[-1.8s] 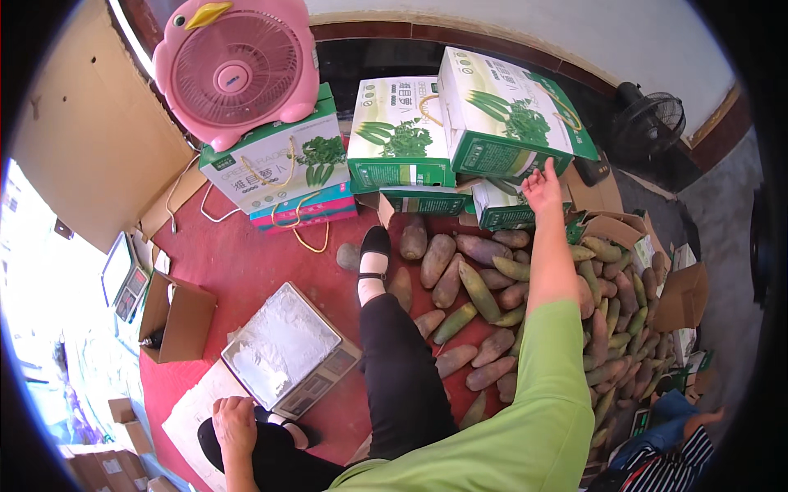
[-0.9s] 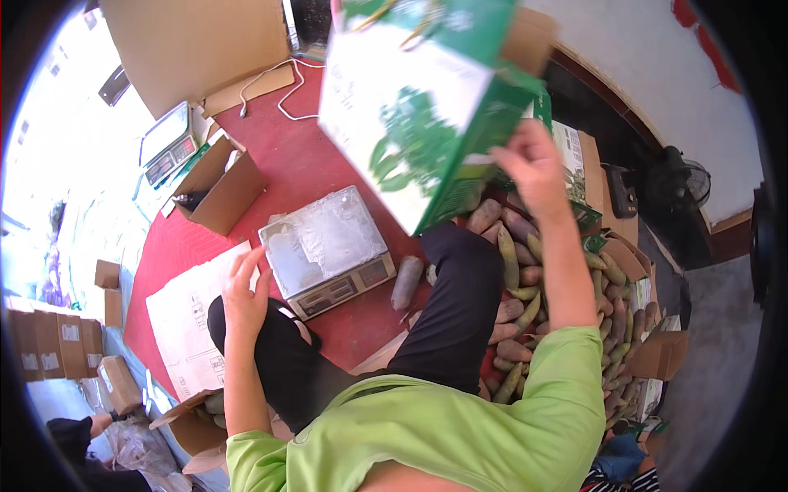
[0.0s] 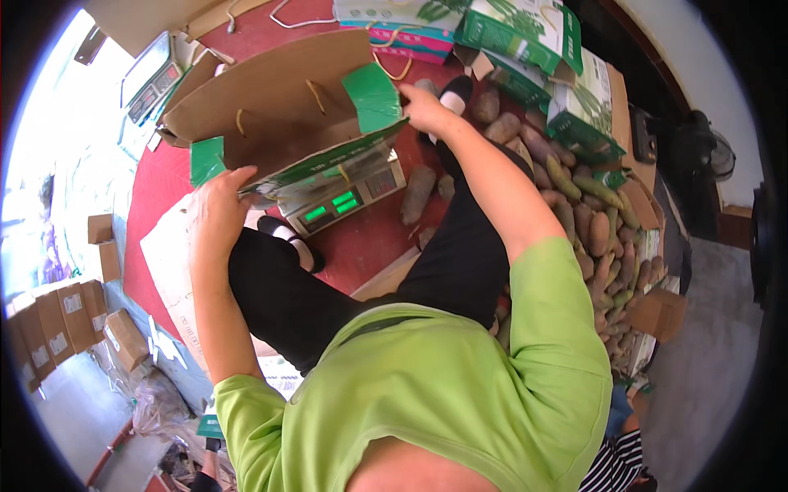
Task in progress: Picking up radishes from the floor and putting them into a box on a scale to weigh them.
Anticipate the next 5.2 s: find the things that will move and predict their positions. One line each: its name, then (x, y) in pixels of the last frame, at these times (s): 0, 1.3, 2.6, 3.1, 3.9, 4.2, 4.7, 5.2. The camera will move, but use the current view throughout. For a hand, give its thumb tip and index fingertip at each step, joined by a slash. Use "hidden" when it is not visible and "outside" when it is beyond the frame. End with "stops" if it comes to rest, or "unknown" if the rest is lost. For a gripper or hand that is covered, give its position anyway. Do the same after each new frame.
green and white radish gift box: (289, 123) (303, 121) (307, 111) (286, 112) (310, 112) (308, 115) (310, 111) (302, 108)
plump brownish radish: hidden (479, 227) (530, 71) (316, 105) hidden hidden hidden hidden
long green radish with yellowish tip: hidden hidden hidden hidden (532, 161) (515, 169) (496, 145) (496, 145)
dark green radish: hidden hidden hidden hidden (509, 260) (509, 260) (499, 264) (518, 198)
left hand: (252, 202)/(250, 170) (254, 170)/(250, 166) (264, 174)/(263, 172) (271, 176)/(269, 176) (268, 168)/(260, 169) (264, 167)/(254, 170) (262, 167)/(254, 168) (270, 173)/(267, 172)
right hand: (397, 106)/(394, 98) (477, 238)/(477, 221) (533, 72)/(551, 44) (336, 129)/(307, 91) (485, 128)/(485, 116) (488, 219)/(497, 211) (491, 286)/(505, 268) (502, 218)/(519, 198)

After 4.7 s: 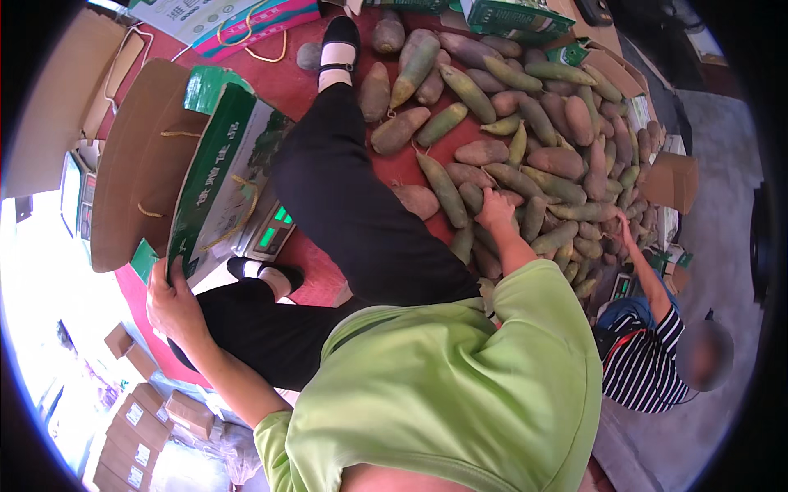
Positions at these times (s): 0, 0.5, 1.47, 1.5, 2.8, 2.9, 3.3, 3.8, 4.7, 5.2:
green and white radish gift box: (187, 170) (170, 182) (173, 165) (177, 166) (183, 177) (182, 177) (167, 188) (169, 185) (184, 179) (178, 176)
dark green radish: (474, 199) (450, 134) hidden hidden hidden hidden hidden hidden hidden hidden
thick green radish: hidden hidden hidden hidden (465, 183) (453, 162) (249, 28) (144, 222) hidden hidden
tapered green radish with root tail: (442, 187) (442, 187) (442, 187) (442, 187) (442, 187) (442, 187) (442, 187) (442, 187) (442, 187) (424, 170)
right hand: (479, 219)/(487, 193) (454, 150)/(465, 119) (164, 221)/(152, 212) (161, 220)/(148, 210) (462, 206)/(478, 176) (446, 184)/(457, 147) (234, 89)/outside (167, 210)/(135, 198) (450, 172)/(455, 163) (431, 183)/(434, 162)

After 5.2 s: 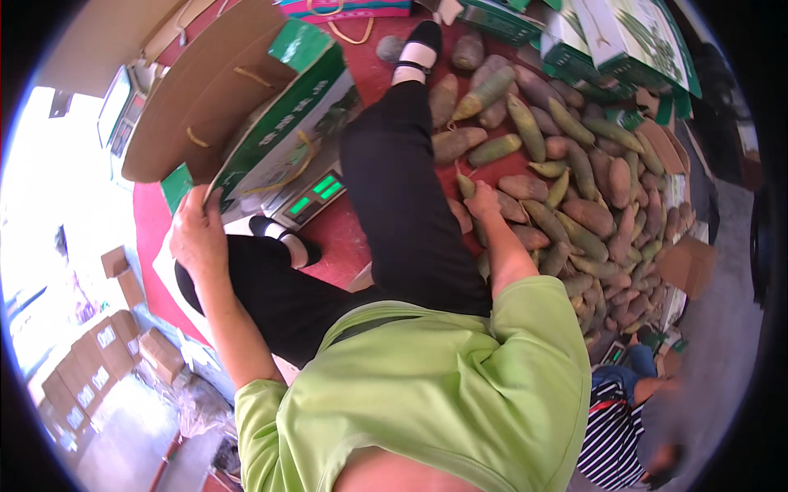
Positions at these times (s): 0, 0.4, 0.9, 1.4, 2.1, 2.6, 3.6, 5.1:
green and white radish gift box: (243, 113) (233, 134) (227, 139) (237, 122) (247, 115) (243, 121) (234, 136) (246, 126)
tapered green radish with root tail: (468, 187) (474, 196) (452, 87) (176, 143) hidden hidden hidden hidden
right hand: (468, 202)/(476, 183) (479, 208)/(486, 189) (512, 78)/(562, 33) (213, 140)/(188, 116) (506, 178)/(507, 169) (546, 251)/(568, 237) (563, 145)/(591, 115) (530, 233)/(531, 218)

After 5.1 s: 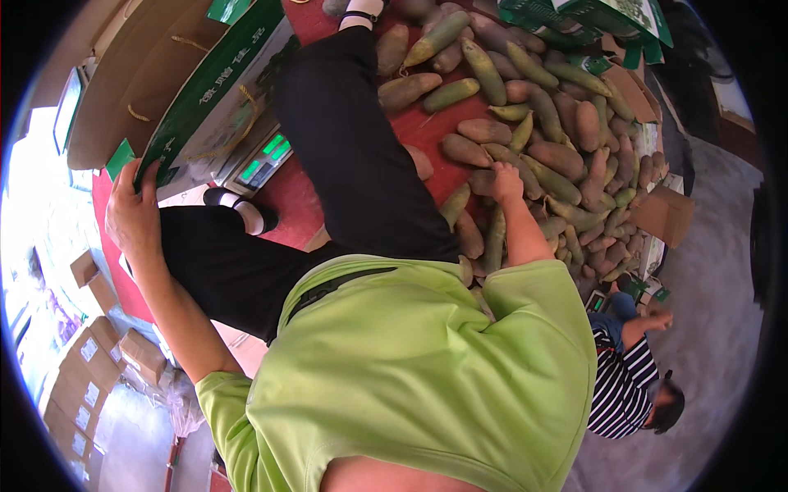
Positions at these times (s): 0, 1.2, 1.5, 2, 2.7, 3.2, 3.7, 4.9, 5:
green and white radish gift box: (185, 89) (199, 97) (191, 99) (192, 103) (195, 114) (181, 99) (191, 111) (192, 102) (192, 103)
short brownish radish: (485, 182) (490, 132) outside hidden hidden hidden hidden hidden hidden
long slender green radish: (515, 167) (515, 167) (515, 167) (515, 167) (515, 167) (515, 167) (513, 166) outside outside
right hand: (497, 180)/(497, 165) (484, 134)/(506, 120) outside unknown

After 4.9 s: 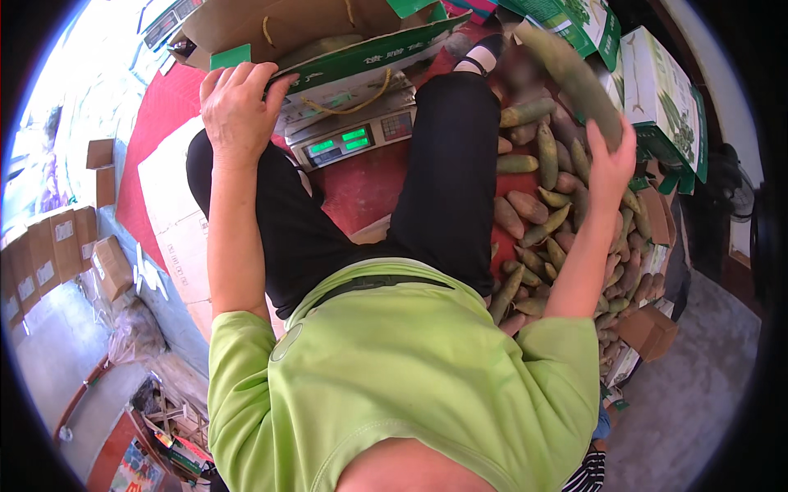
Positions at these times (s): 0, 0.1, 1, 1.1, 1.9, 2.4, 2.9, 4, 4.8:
green and white radish gift box: (326, 55) (326, 56) (328, 67) (331, 67) (333, 37) (315, 29) (315, 39) (174, 204) (246, 315)
long slender green radish: (573, 80) (554, 35) hidden hidden (314, 55) (314, 55) (314, 55) (314, 55) hidden
left hand: (288, 75)/(273, 68) (289, 74)/(273, 69) (282, 69)/(267, 52) (284, 66)/(269, 49) (292, 69)/(278, 48) (181, 80)/(178, 79) (231, 80)/(232, 82) (147, 264)/(151, 255) (193, 331)/(194, 330)
right hand: (592, 121)/(612, 110) (568, 65)/(588, 49) (515, 198)/(523, 194) (516, 215)/(523, 212) (516, 189)/(523, 182) (503, 35)/(499, 33) (435, 18)/(440, 19) (205, 135)/(213, 130) (238, 242)/(239, 243)

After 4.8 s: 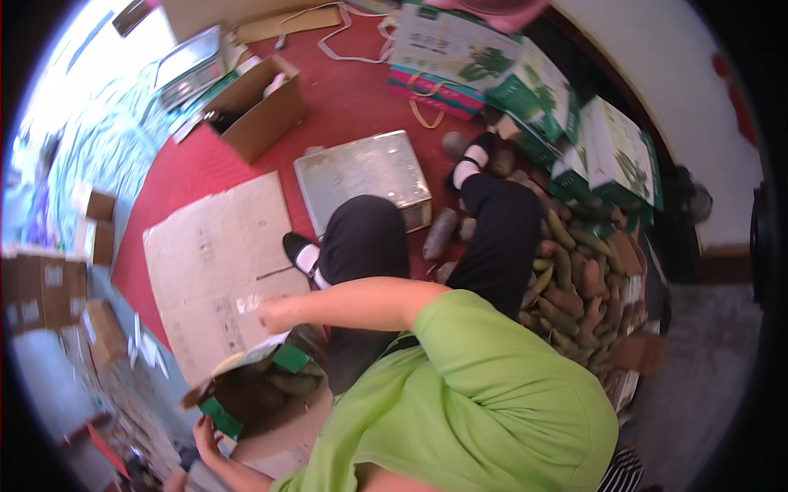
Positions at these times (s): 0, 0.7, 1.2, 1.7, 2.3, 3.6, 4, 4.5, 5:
green and white radish gift box: (261, 400) (332, 374) (312, 377) stops
green and white radish gift box: (619, 154) (619, 154) (619, 154) (617, 160) (617, 155) (610, 157) (614, 155) (478, 85) (361, 138)
left hand: (206, 415)/(206, 414) (310, 317)/(304, 293) (287, 338)/(273, 322) (259, 300)/(257, 300) (246, 235)/(239, 231) (301, 161)/(301, 156) (350, 155)/(350, 149) (325, 164)/(324, 146) (318, 180)/(309, 133)
right hand: (272, 327)/(271, 328) (352, 164)/(341, 154) (564, 161)/(566, 157) (609, 184)/(614, 202) (612, 161)/(617, 161) (625, 181)/(620, 184) (634, 188)/(629, 191) (560, 129)/(563, 124) (455, 161)/(449, 148)

